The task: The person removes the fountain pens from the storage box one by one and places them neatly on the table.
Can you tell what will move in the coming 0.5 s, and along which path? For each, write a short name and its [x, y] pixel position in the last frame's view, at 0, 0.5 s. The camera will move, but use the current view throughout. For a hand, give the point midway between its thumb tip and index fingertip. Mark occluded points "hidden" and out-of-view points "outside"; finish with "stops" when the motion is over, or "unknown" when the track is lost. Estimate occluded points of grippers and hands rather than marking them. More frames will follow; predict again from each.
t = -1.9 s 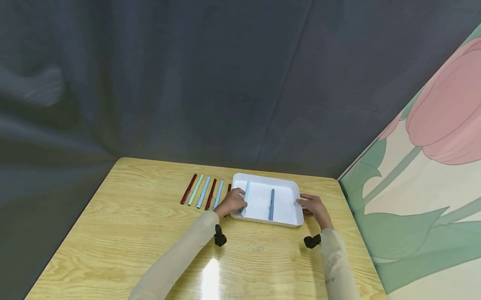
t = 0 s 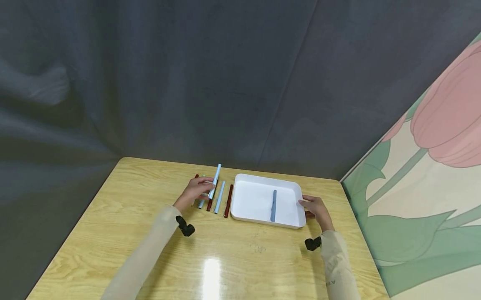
light blue fountain pen: [215, 181] [196, 177]
left hand: [220, 182] [201, 179]

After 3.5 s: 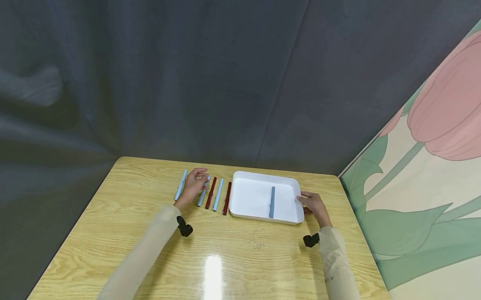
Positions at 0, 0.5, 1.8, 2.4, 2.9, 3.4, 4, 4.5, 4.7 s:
gray-blue fountain pen: [272, 203] [272, 203] [272, 203] [263, 203] [256, 202] [256, 198] [250, 192] [236, 187] [231, 185]
left hand: [212, 173] [236, 176] [275, 202] [269, 208] [262, 203] [263, 197] [257, 190] [242, 184] [236, 182]

